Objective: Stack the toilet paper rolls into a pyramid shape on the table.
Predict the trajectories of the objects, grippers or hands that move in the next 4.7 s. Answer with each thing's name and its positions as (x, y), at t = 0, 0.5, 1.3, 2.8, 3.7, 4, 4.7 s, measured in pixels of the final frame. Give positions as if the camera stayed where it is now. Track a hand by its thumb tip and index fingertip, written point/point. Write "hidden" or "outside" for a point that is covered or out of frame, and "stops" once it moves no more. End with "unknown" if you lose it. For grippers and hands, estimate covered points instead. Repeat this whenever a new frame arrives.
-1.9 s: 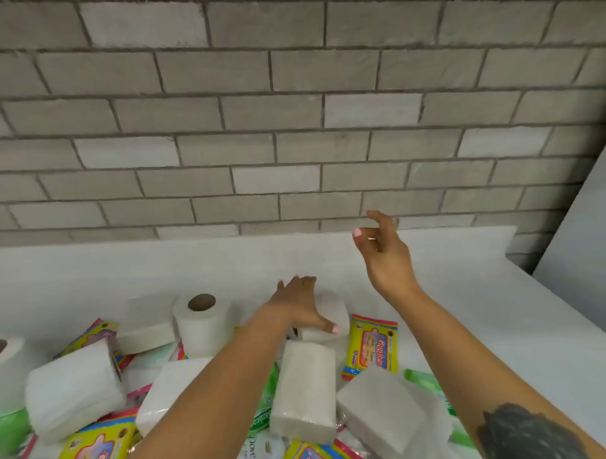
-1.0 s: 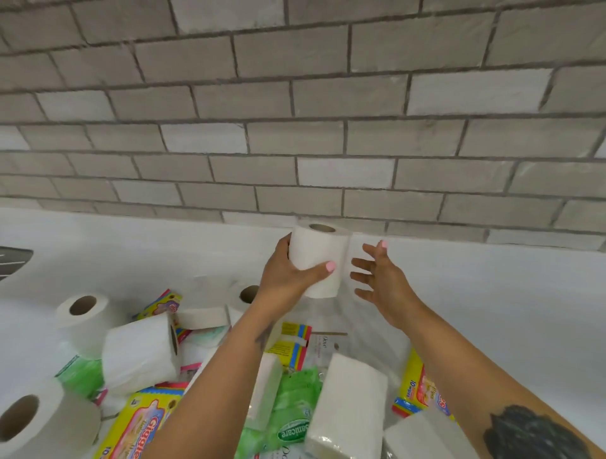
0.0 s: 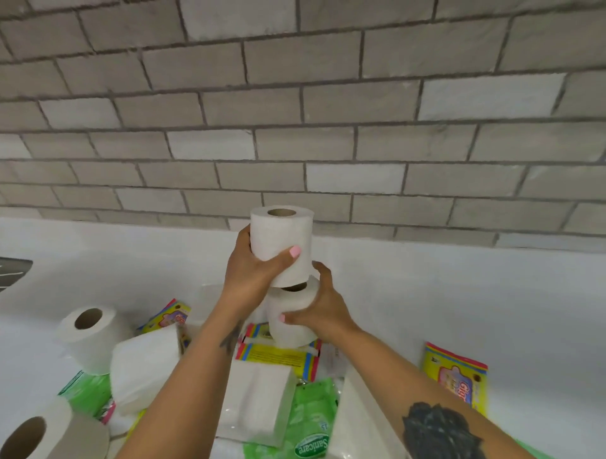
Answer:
white toilet paper roll: (281, 246) (395, 242) (436, 277) stops
white toilet paper roll: (293, 311) (439, 294) (494, 284) (490, 276) stops
white toilet paper roll: (52, 437) (52, 437) (52, 437) (52, 437) (52, 437) (52, 437) (35, 396)
left hand: (300, 249)/(271, 222) (431, 247)/(391, 217) (470, 281)/(434, 257) (389, 256)/(380, 243) (106, 386)/(91, 337) outside/(78, 372) (42, 401)/(32, 339)
right hand: (279, 316)/(311, 261) (426, 300)/(461, 251) (483, 285)/(523, 258) (478, 258)/(507, 237) (220, 312)/(251, 280) (164, 325)/(197, 292) (114, 347)/(137, 303)

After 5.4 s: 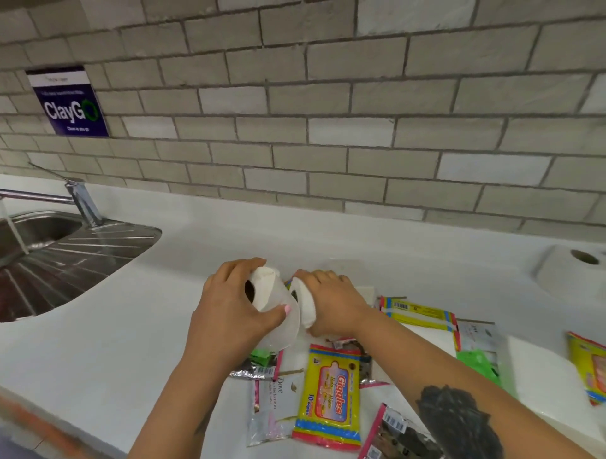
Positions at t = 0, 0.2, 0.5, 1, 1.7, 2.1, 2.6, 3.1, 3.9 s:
white toilet paper roll: (273, 308) (304, 290) (376, 261) (509, 254) (574, 277) (584, 285) outside (604, 299) (583, 302)
white toilet paper roll: (311, 302) (340, 273) (413, 244) (592, 246) outside outside outside outside outside
left hand: (287, 308)/(267, 258) (320, 289)/(300, 240) (398, 257)/(377, 210) (544, 255)/(522, 205) outside/(597, 227) outside outside outside outside
right hand: (307, 329)/(294, 272) (334, 300)/(334, 247) (405, 266)/(423, 209) (572, 259)/outside outside outside outside outside outside

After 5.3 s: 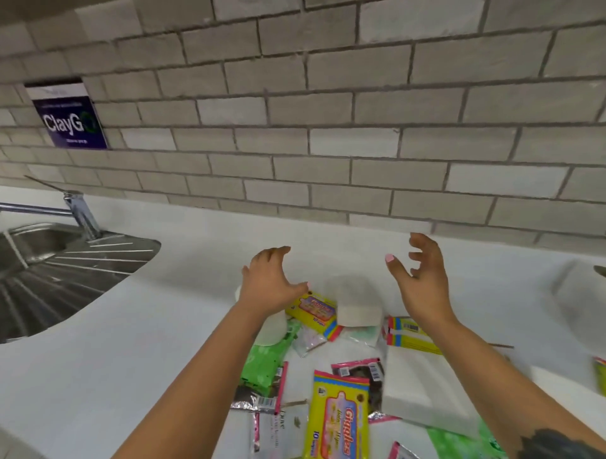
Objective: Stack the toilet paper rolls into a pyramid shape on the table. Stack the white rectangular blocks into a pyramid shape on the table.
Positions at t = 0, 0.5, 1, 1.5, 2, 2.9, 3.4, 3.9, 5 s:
white toilet paper roll: (265, 320) (264, 313) (358, 277) (537, 276) outside outside outside outside outside
white rectangular tissue pack: (568, 396) (568, 396) (568, 396) (568, 396) (568, 396) (568, 396) (568, 396) (568, 396) (575, 437)
left hand: (309, 281)/(287, 244) (282, 313)/(266, 272) (372, 286)/(360, 229) (564, 297)/(553, 229) outside outside outside outside outside/(581, 377)
right hand: (390, 254)/(411, 235) (362, 263)/(383, 242) (359, 301)/(385, 238) (514, 312)/(522, 248) outside outside outside outside outside

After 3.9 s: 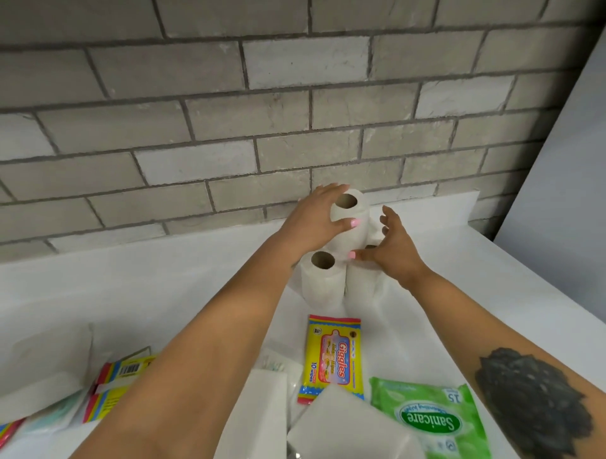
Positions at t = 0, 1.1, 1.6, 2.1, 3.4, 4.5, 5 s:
white rectangular tissue pack: (258, 416) (266, 428) (259, 357) (263, 299) (267, 267) stops
white rectangular tissue pack: (45, 371) (45, 371) (45, 371) (45, 371) (45, 371) (58, 352) (213, 299)
left hand: (356, 219)/(346, 182) outside/(261, 367) (234, 406)/(244, 304) (264, 328)/(258, 270) (253, 287)/(246, 254) (54, 377)/(52, 327) (206, 318)/(208, 279)
right hand: (347, 253)/(383, 207) (276, 367)/(310, 317) (278, 343)/(294, 311) (269, 326)/(258, 297) (268, 283)/(268, 270) (61, 362)/(54, 332) (209, 320)/(215, 284)

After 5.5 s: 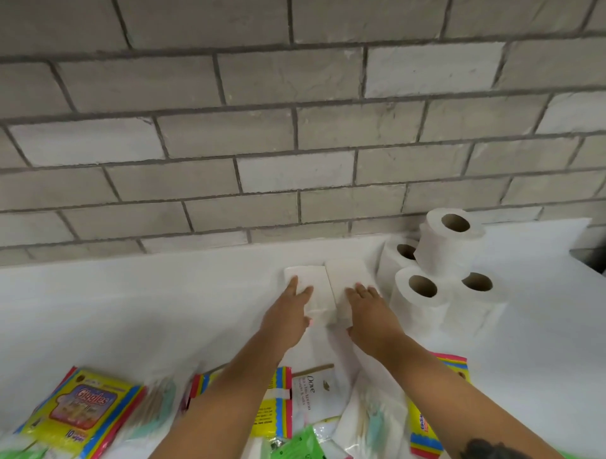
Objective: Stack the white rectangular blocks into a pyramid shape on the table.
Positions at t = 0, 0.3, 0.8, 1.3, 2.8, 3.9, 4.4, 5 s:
white rectangular tissue pack: (309, 290) (310, 286) (307, 285) (314, 311) stops
white rectangular tissue pack: outside outside outside outside (480, 428) (314, 296) (312, 280) (307, 278)
white rectangular tissue pack: outside outside outside outside outside (430, 410) (412, 368) (356, 267)
left hand: (310, 316)/(311, 280) (308, 311)/(311, 277) (313, 311)/(311, 275) (356, 347)/(346, 306) outside/(457, 390) (347, 313)/(294, 286) (335, 283)/(287, 257) (296, 266)/(284, 260)
right hand: (351, 319)/(347, 280) (351, 316)/(346, 281) (356, 312)/(347, 288) (382, 353)/(382, 325) outside (417, 422)/(436, 346) (395, 372)/(418, 320) (335, 265)/(363, 232)

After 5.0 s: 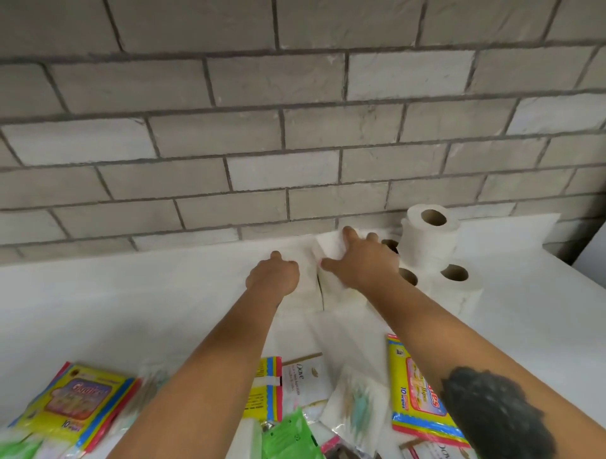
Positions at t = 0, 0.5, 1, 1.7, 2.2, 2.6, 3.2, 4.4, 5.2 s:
white rectangular tissue pack: (341, 260) (338, 263) (337, 264) (336, 265) (335, 275) stops
white rectangular tissue pack: (246, 440) (246, 440) (246, 440) (246, 440) (246, 440) (246, 440) (231, 446) (305, 260) (317, 247)
left hand: (284, 261)/(274, 256) (289, 259)/(272, 250) (300, 303)/(294, 250) (301, 297)/(295, 248) (319, 285)/(279, 238) (263, 304)/(259, 272) outside/(198, 407) (290, 264)/(280, 258) (335, 277)/(317, 225)
right hand: (321, 258)/(348, 227) (317, 245)/(343, 237) (341, 288)/(331, 258) (320, 281)/(328, 256) (318, 284)/(325, 242) (308, 307)/(319, 255) outside/(222, 405) (297, 298)/(320, 244) (334, 273)/(326, 235)

